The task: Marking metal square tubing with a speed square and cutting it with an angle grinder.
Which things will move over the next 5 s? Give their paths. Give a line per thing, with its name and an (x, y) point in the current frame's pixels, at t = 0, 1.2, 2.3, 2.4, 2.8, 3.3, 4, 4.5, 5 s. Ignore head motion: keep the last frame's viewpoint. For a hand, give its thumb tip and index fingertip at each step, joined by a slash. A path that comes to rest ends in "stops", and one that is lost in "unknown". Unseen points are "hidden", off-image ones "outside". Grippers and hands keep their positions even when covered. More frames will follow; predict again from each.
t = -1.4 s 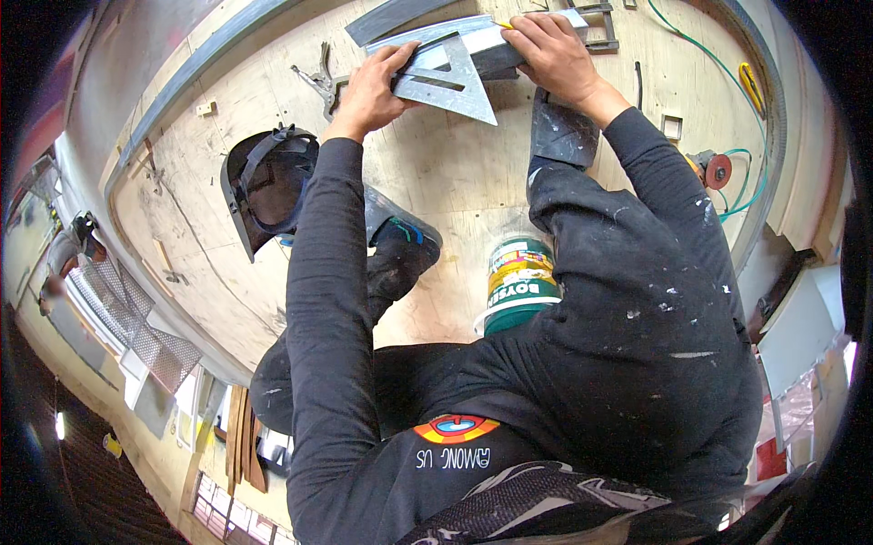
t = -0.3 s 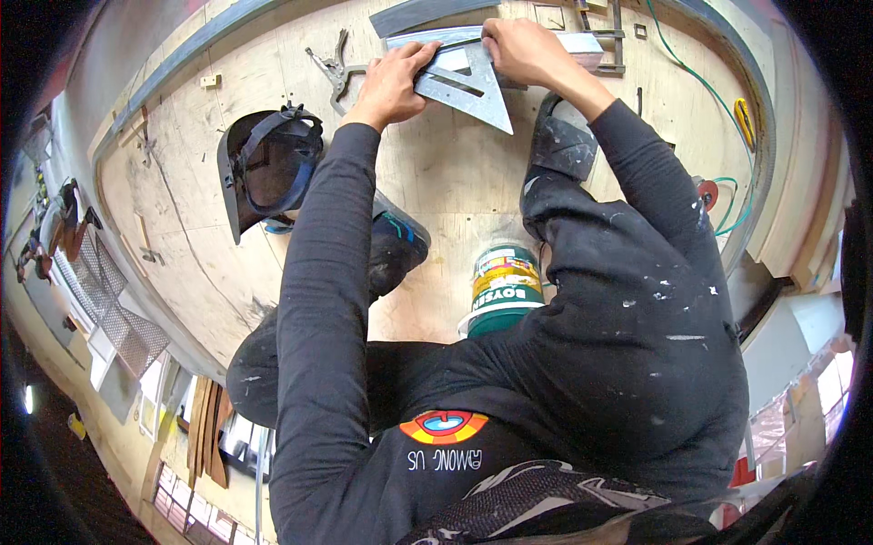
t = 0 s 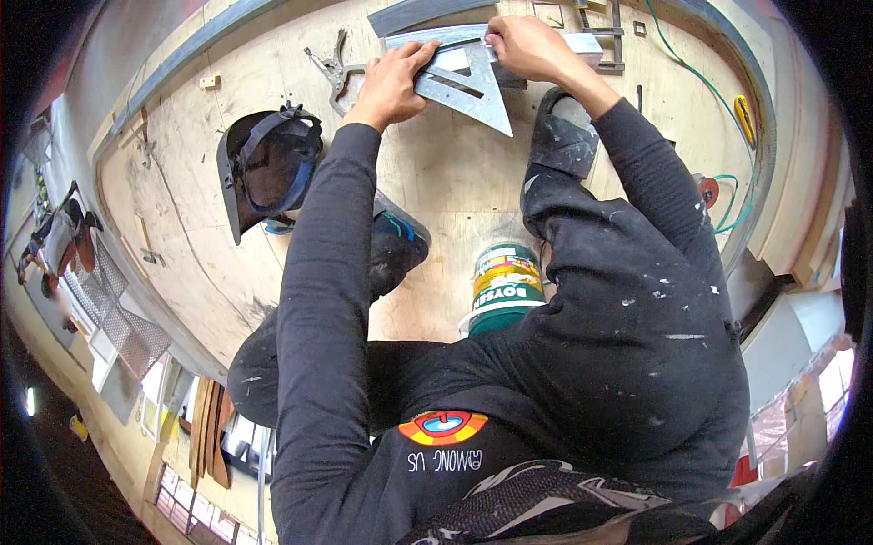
long galvanized square tube: (477, 59) (494, 63) (502, 57) (495, 57) (490, 56) stops
yellow pencil: hidden (529, 44) (528, 38) (521, 34) (501, 52) hidden hidden hidden hidden
left hand: (420, 89)/(440, 42) (433, 109)/(430, 49) (427, 93)/(435, 40) (426, 93)/(435, 40) (425, 91)/(440, 39) (420, 92)/(439, 40) (419, 98)/(439, 42) stops
right hand: (489, 36)/(492, 35) (539, 81)/(526, 49) (537, 72)/(525, 44) (534, 69)/(523, 41) (504, 52)/(501, 45) (489, 42)/(497, 41) (531, 52)/(524, 30) (508, 53)/(497, 41) (520, 81)/(510, 72)

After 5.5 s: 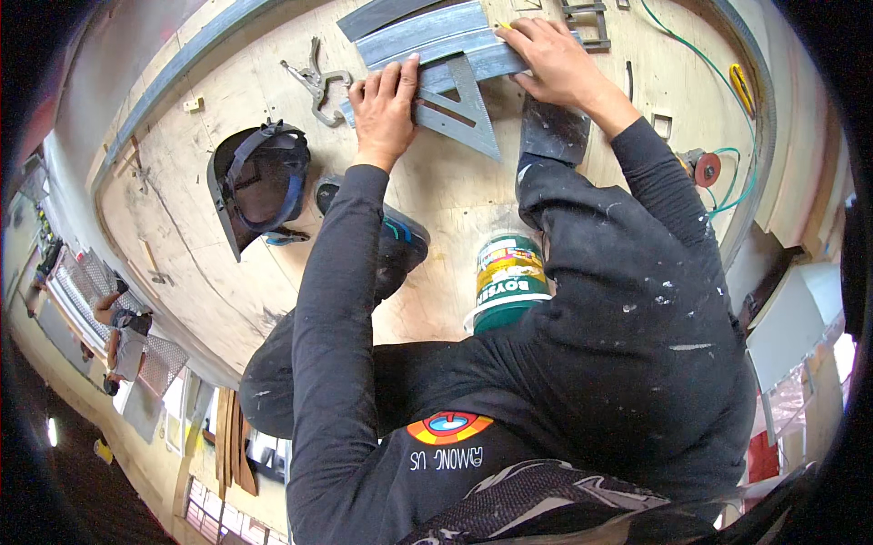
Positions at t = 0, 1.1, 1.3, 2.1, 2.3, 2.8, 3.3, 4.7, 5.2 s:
metal speed square: (456, 106) (457, 99) (451, 92) (429, 64) (433, 69) (469, 199) (449, 199) stops
long galvanized square tube: (475, 57) (472, 63) (473, 59) (463, 30) (464, 28) (492, 102) outside (424, 47) (424, 47)
yellow pencil: (505, 26) hidden hidden (497, 16) (498, 10) (511, 61) (482, 42) (447, 150) hidden
yellow angle grinder: (692, 168) (692, 168) (692, 168) (692, 168) (692, 168) (692, 168) (692, 168) (652, 117) (381, 109)
left hand: (410, 106)/(417, 55) (411, 87)/(416, 46) (404, 79)/(416, 39) (373, 73)/(385, 15) (379, 82)/(394, 25) (437, 206)/(464, 163) (425, 72)/(397, 48) (610, 166)/(587, 111) (613, 141)/(602, 108)
right hand: (521, 69)/(501, 31) (512, 94)/(495, 68) (502, 69)/(486, 43) (508, 49)/(497, 19) (511, 48)/(499, 16) (535, 101)/(514, 68) (502, 84)/(483, 57) (651, 114)/(674, 105) (593, 1)/(529, 14)

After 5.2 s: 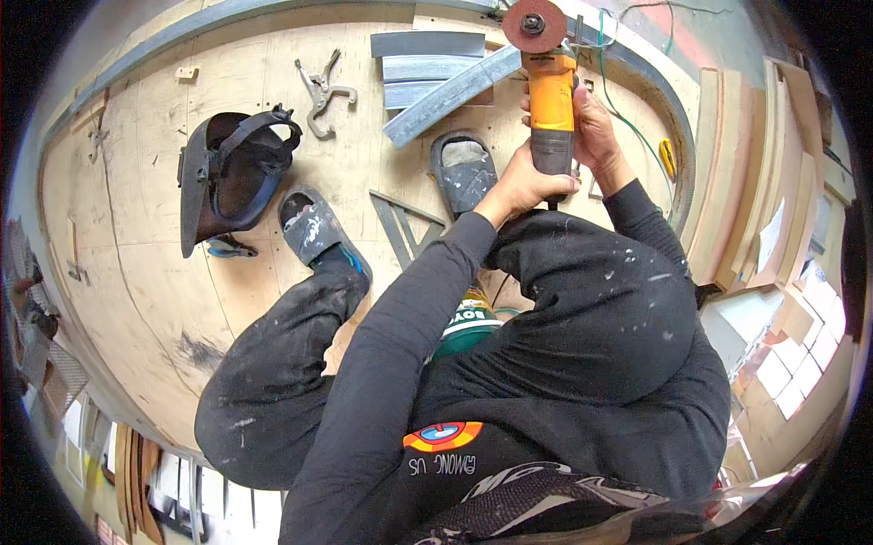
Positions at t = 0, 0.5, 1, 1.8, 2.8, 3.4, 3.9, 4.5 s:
yellow angle grinder: (551, 98) (556, 109) (579, 109) (571, 110) stops
left hand: (579, 185)/(571, 161) (573, 196)/(555, 156) (441, 119)/(426, 93) (438, 115)/(423, 89) stops
right hand: (589, 81)/(534, 80) (565, 97)/(545, 97) (556, 116)/(564, 76) (554, 125)/(554, 80) (551, 125)/(560, 81) (548, 126)/(561, 82) (553, 124)/(563, 82) (552, 121)/(573, 74)

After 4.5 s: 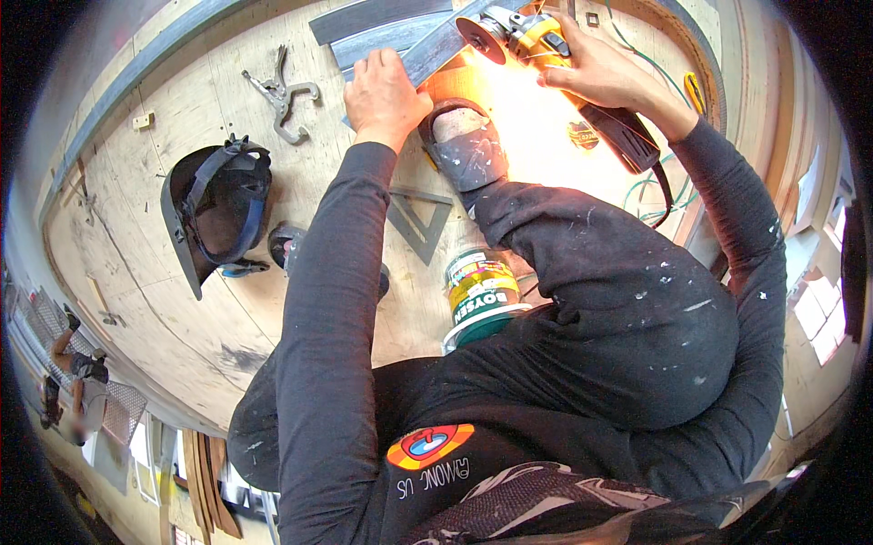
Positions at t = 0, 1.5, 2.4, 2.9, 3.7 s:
yellow angle grinder: (563, 64) (557, 59) (549, 49) stops
right hand: (551, 75)/(568, 12) (543, 74)/(551, 13) (535, 62)/(549, 6) (537, 62)/(560, 5) (539, 64)/(565, 10)

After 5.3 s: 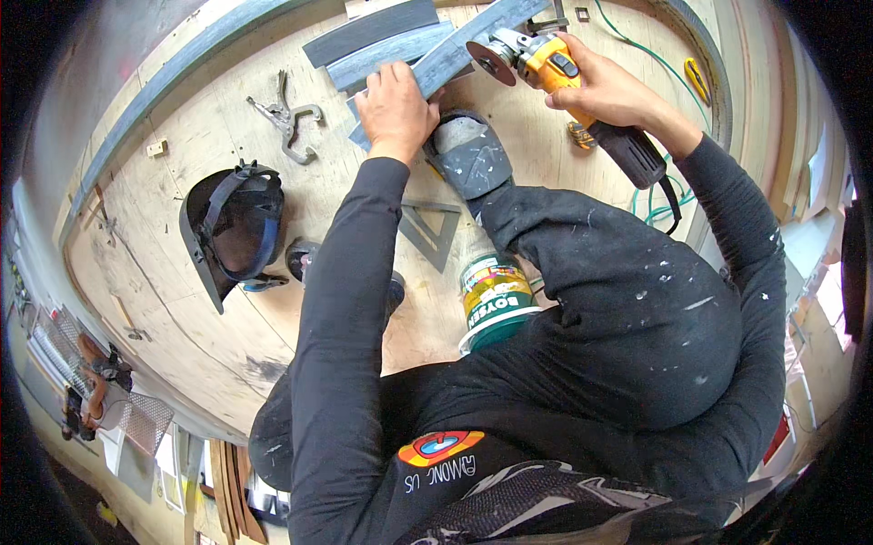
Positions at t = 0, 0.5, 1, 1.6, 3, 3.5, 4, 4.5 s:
yellow angle grinder: (569, 83) (570, 87) (561, 78) (556, 74) (556, 73) (552, 68) stops
right hand: (554, 100)/(554, 35) (553, 104)/(557, 41) (545, 95)/(553, 31) (543, 89)/(551, 28) (543, 88)/(550, 32) (539, 85)/(544, 29) (534, 77)/(542, 21) (532, 73)/(544, 19)

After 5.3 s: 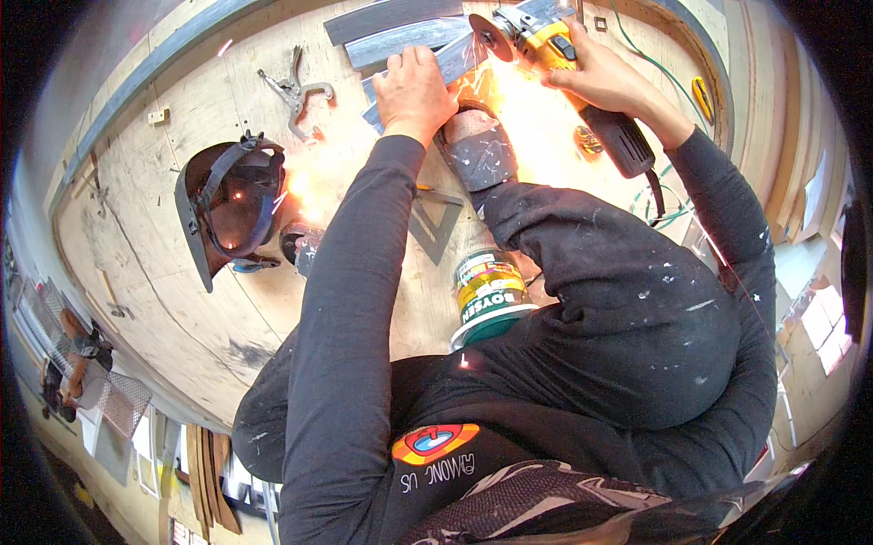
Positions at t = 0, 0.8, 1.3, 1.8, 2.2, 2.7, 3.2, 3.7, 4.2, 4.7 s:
long galvanized square tube: (462, 56) (465, 57) (472, 45) (473, 40) (469, 41) (464, 48) stops
yellow angle grinder: (566, 65) (566, 65) (587, 71) (584, 85) (580, 84) (572, 72) stops
right hand: (550, 77)/(562, 31) (546, 76)/(556, 28) (566, 77)/(585, 23) (569, 100)/(578, 38) (566, 101)/(574, 41) (557, 91)/(569, 31) (556, 83)/(570, 25) (554, 83)/(563, 24) (556, 82)/(567, 29) (556, 84)/(568, 30)

